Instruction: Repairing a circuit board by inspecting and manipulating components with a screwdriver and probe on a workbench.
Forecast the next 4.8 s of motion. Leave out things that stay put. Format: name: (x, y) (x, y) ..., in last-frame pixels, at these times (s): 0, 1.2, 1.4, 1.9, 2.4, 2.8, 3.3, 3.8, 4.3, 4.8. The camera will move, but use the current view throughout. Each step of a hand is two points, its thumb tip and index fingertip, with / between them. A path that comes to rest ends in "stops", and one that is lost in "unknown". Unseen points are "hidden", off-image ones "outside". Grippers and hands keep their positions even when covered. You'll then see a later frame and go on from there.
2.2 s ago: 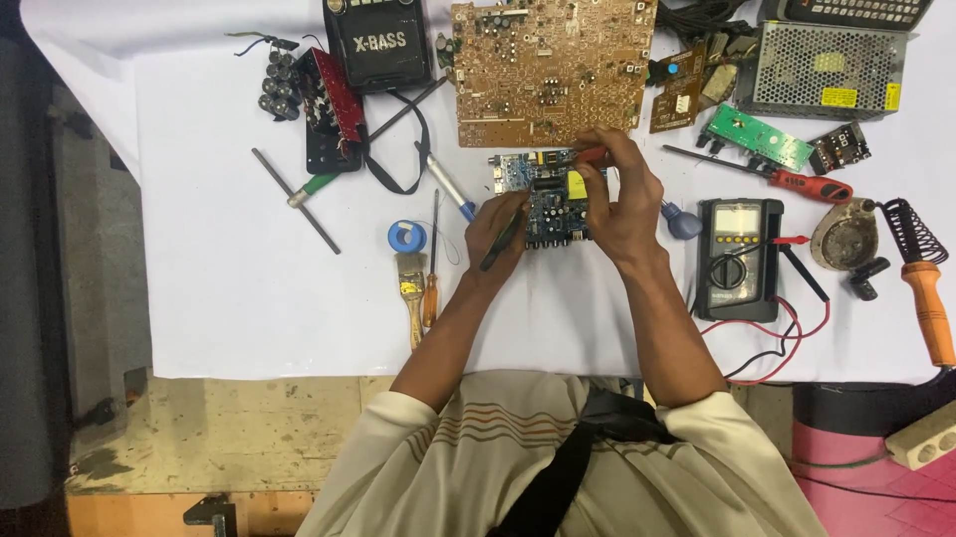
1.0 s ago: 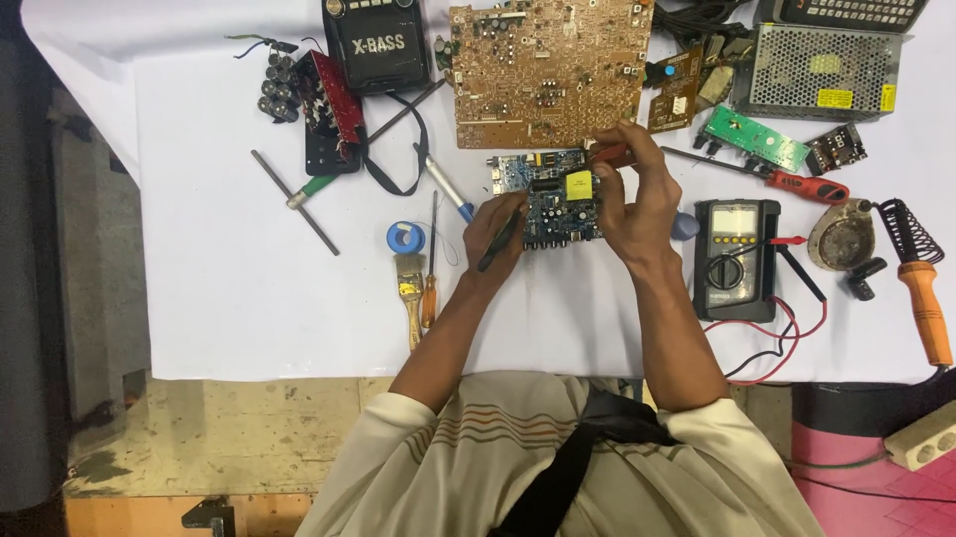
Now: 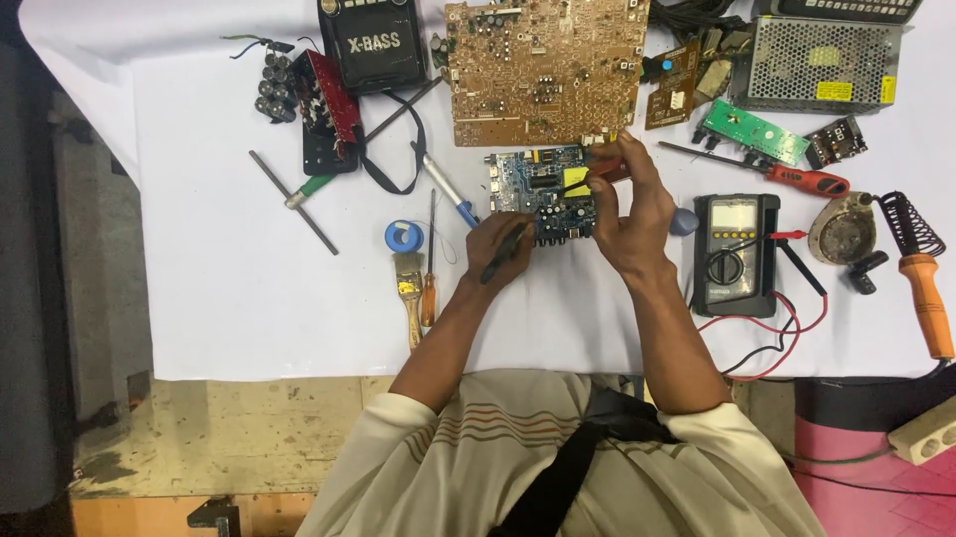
red-handled screwdriver: (600, 176) (618, 187) (614, 192) (618, 189) (620, 186) (619, 185) (621, 186) (618, 192) stops
green and black scissors: (505, 251) (502, 247) (500, 252) (506, 249) (509, 251) (508, 251) (505, 262) (519, 262) stops
left hand: (536, 224)/(531, 217) (533, 217)/(536, 210) (534, 220)/(537, 214) (542, 221)/(543, 217) (544, 220)/(544, 216) (543, 221)/(544, 217) (541, 233)/(544, 229) (553, 231)/(551, 223) (557, 237)/(559, 224) (556, 243)/(562, 227)
right hand: (598, 174)/(622, 135) (617, 184)/(650, 146) (614, 190)/(630, 151) (613, 190)/(643, 145) (627, 192)/(655, 146) (629, 191)/(654, 144) (613, 192)/(656, 144) (613, 195)/(648, 149) (624, 196)/(657, 156) (621, 194)/(651, 155)

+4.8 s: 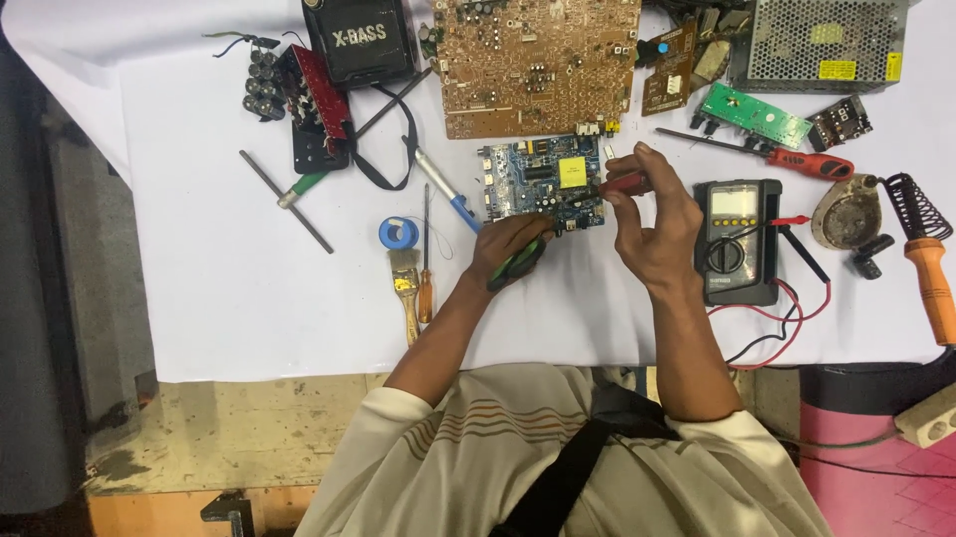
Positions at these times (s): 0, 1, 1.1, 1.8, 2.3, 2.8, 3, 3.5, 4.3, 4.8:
red-handled screwdriver: (614, 185) (590, 178) (589, 177) (588, 175) (589, 174) (592, 173) (591, 173) (592, 172) (592, 170) (597, 147)
green and black scissors: (517, 260) (496, 241) (497, 246) (496, 245) (500, 243) (506, 243) stops
left hand: (548, 237)/(553, 220) (526, 208)/(529, 201) (527, 211)/(531, 207) (527, 207)/(528, 203) (528, 208)/(532, 200) (533, 212)/(533, 198) stops
right hand: (611, 186)/(639, 145) (590, 180)/(614, 144) (590, 179)/(615, 143) (587, 176)/(610, 143) (588, 175)/(612, 142) (590, 172)/(615, 139) (591, 174)/(618, 140) (588, 174)/(613, 139) (586, 170)/(607, 134) (592, 147)/(621, 105)

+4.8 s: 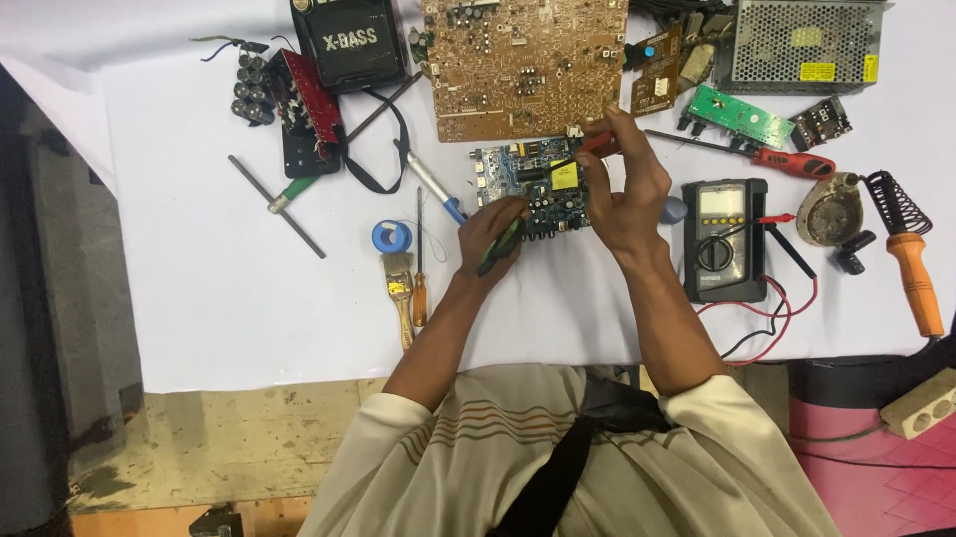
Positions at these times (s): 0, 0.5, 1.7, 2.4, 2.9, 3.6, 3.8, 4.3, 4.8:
red-handled screwdriver: (589, 146) (589, 141) (583, 145) (587, 161) (606, 178) (603, 177) stops
green and black scissors: (502, 245) (480, 247) (479, 233) (498, 242) stops
left hand: (529, 215)/(531, 200) (509, 209)/(511, 200) (506, 197)/(508, 184) (529, 208)/(529, 200) stops
right hand: (583, 147)/(611, 105) (587, 139)/(613, 105) (579, 146)/(604, 105) (582, 162)/(605, 123) (603, 177)/(630, 140) (602, 175)/(639, 132) (597, 179)/(636, 135) (591, 180)/(615, 136) (591, 176)/(622, 129)

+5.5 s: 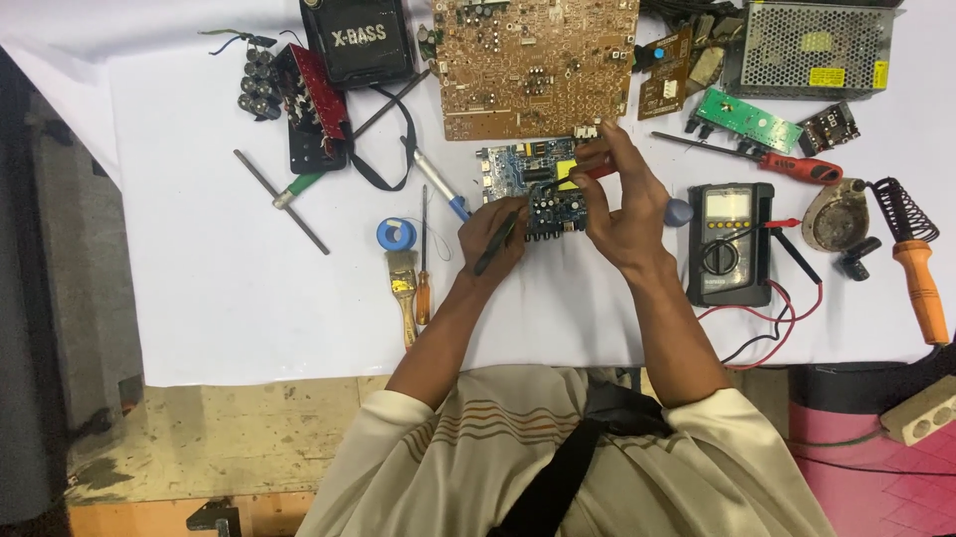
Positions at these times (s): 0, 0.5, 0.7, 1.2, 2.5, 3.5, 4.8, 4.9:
red-handled screwdriver: (586, 173) (592, 170) (601, 173) (591, 171) (574, 155) (569, 147) (592, 148) (591, 147)
green and black scissors: (497, 242) (499, 241) (498, 244) (485, 236) (477, 226) (476, 215) (483, 220) (481, 222)
left hand: (524, 207)/(528, 202) (528, 208)/(530, 201) (529, 210)/(530, 204) (516, 202)/(518, 200) (509, 196)/(510, 189) (506, 187)/(508, 182) (521, 189)/(521, 184) (519, 190)/(519, 186)
right hand: (581, 169)/(607, 120) (584, 169)/(620, 117) (595, 174)/(635, 126) (587, 174)/(630, 130) (571, 160)/(603, 116) (568, 152)/(592, 107) (594, 152)/(631, 105) (590, 151)/(622, 105)

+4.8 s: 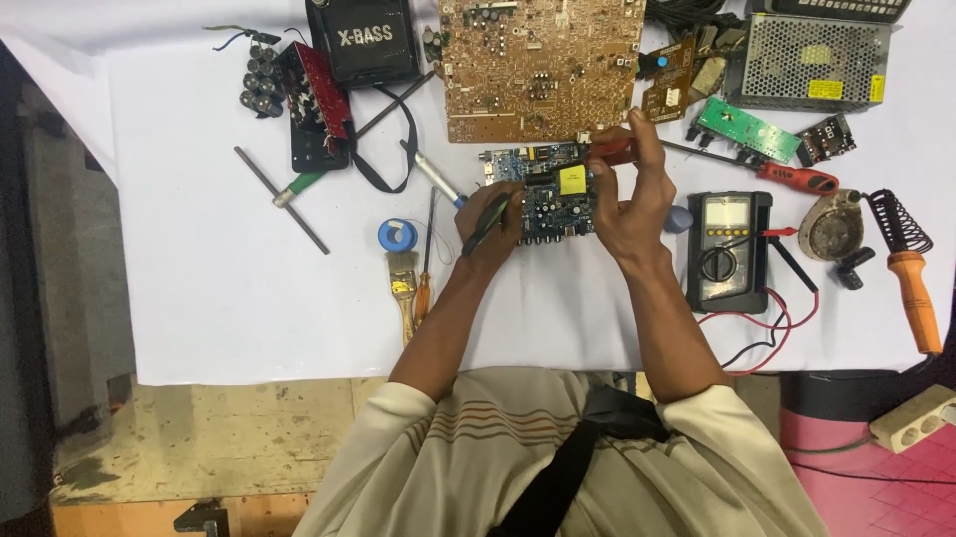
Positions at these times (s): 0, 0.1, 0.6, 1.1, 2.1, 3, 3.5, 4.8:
red-handled screwdriver: (597, 152) (596, 151) (594, 165) (590, 174) (602, 178) (588, 185) stops
right hand: (598, 157)/(638, 111) (595, 156)/(628, 110) (594, 166)/(625, 124) (587, 178)/(620, 136) (598, 183)/(636, 148) (582, 188)/(615, 152) (580, 189)/(614, 153) (572, 193)/(606, 157)

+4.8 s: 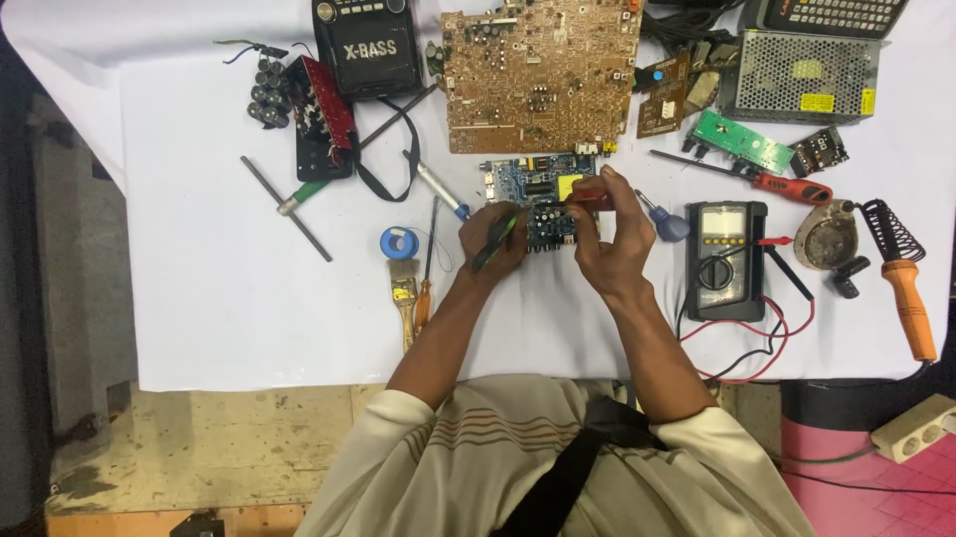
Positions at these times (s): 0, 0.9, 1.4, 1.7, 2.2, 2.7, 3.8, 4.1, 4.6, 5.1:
red-handled screwdriver: (581, 197) (588, 192) (593, 190) (593, 191) (607, 193) (611, 201) (616, 204) (623, 206) (630, 222) (634, 232)
green and black scissors: (494, 240) (491, 236) (498, 232) (497, 233) (497, 237) (499, 237) (500, 235) (500, 237) (509, 254) (524, 270)
left hand: (527, 212)/(522, 209) (527, 210)/(528, 207) (532, 209)/(532, 208) (529, 209)/(530, 209) (531, 213)/(532, 210) (532, 212)/(533, 210) (538, 214)/(538, 214) (536, 212)/(536, 213) (542, 227)/(543, 221) (548, 238)/(554, 222)
right hand: (571, 201)/(604, 166) (581, 196)/(611, 162) (587, 194)/(621, 160) (586, 196)/(618, 158) (601, 196)/(635, 163) (602, 205)/(644, 172) (606, 206)/(641, 175) (617, 208)/(654, 180) (627, 225)/(666, 201) (633, 240)/(671, 217)

